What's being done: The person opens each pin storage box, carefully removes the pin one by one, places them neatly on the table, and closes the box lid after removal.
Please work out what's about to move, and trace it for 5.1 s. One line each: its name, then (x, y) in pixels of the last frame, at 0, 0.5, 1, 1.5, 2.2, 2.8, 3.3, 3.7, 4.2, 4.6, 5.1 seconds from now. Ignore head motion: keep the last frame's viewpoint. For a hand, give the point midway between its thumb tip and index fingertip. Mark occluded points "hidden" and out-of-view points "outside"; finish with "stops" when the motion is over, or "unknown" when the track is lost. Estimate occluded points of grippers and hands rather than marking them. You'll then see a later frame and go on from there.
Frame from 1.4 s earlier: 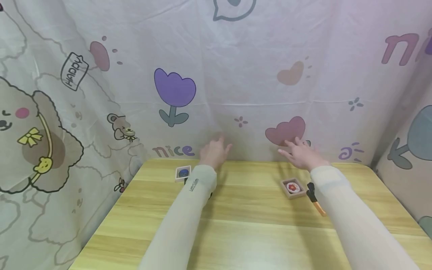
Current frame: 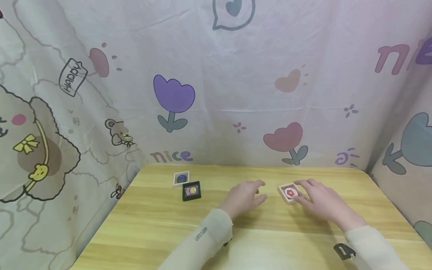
orange pin storage box: (319, 210) (319, 210) (319, 210) (320, 204) (317, 207) (315, 208) (304, 207) (295, 209) (287, 213) (280, 219) (274, 226)
round purple and yellow pin: (321, 207) (321, 207) (321, 207) (322, 206) (320, 209) (317, 210) (304, 211) (294, 212) (286, 217) (278, 223) (272, 230)
left hand: (264, 192) (272, 204) (278, 207) (280, 207) (273, 211) (270, 215) (268, 216) (265, 216) (268, 221) (267, 222) (263, 228)
right hand: (291, 191) (306, 196) (319, 199) (318, 202) (314, 207) (312, 209) (299, 210) (288, 212) (279, 217) (271, 224) (265, 232)

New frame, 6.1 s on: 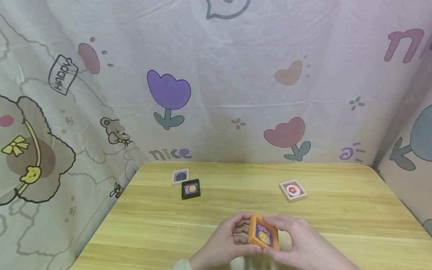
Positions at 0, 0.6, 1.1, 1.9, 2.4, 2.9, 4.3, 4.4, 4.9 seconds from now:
orange pin storage box: (264, 235) (265, 235) (266, 238) (261, 237) (257, 234) (258, 233) (256, 219) stops
round purple and yellow pin: (265, 235) (265, 235) (265, 239) (260, 237) (256, 233) (257, 231) (255, 219) stops
left hand: (257, 235) (256, 236) (258, 242) (254, 243) (250, 240) (252, 238) (247, 222) stops
right hand: (257, 237) (259, 239) (258, 244) (263, 250) (260, 245) (256, 241) (256, 223) (257, 223) (259, 216)

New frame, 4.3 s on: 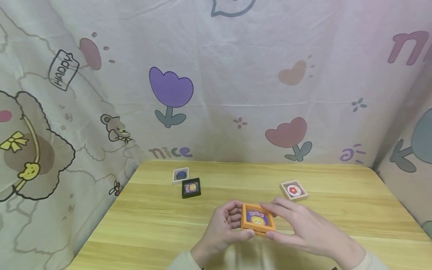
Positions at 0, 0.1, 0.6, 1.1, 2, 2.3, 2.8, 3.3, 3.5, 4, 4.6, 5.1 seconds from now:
orange pin storage box: (259, 219) (258, 219) (260, 218) (262, 218) (263, 216) (264, 215) (260, 210) (260, 209) (260, 209) (262, 211) (264, 212) (265, 212)
right hand: (259, 223) (259, 223) (261, 216) (265, 209) (271, 204) (273, 205) (273, 200) (265, 217) (259, 222) (255, 224) stops

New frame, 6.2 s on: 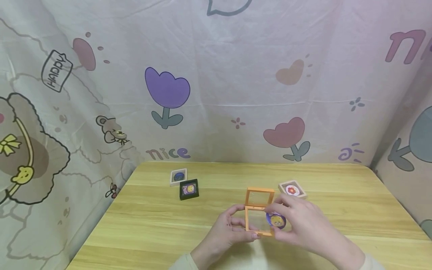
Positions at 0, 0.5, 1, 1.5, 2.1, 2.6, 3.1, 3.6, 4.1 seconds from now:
round purple and yellow pin: (276, 220) (291, 218) (304, 216) (316, 218) (322, 217) stops
right hand: (267, 224) (284, 223) (296, 221) (306, 222) (313, 223) (314, 222) (314, 222) (311, 218) (307, 209)

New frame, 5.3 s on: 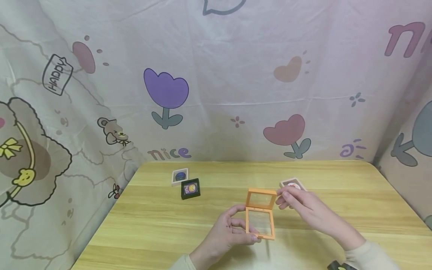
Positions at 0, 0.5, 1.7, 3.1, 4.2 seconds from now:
orange pin storage box: (261, 214) (263, 217) (264, 221) (263, 224) (262, 219)
right hand: (278, 196) (274, 197) (270, 201) (266, 213) (263, 221)

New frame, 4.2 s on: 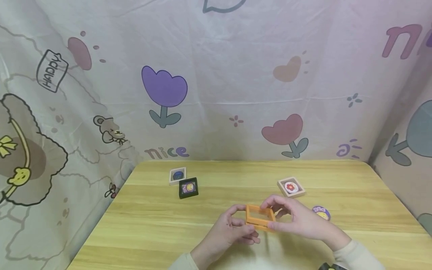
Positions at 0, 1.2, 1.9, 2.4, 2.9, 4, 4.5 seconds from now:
orange pin storage box: (261, 218) (258, 215) (258, 215) (260, 215) (263, 214) (276, 211) (284, 206)
left hand: (251, 220) (248, 214) (248, 214) (250, 215) (255, 215) (259, 216) (259, 217)
right hand: (262, 220) (259, 218) (257, 217) (254, 219) (256, 218) (270, 213) (278, 208)

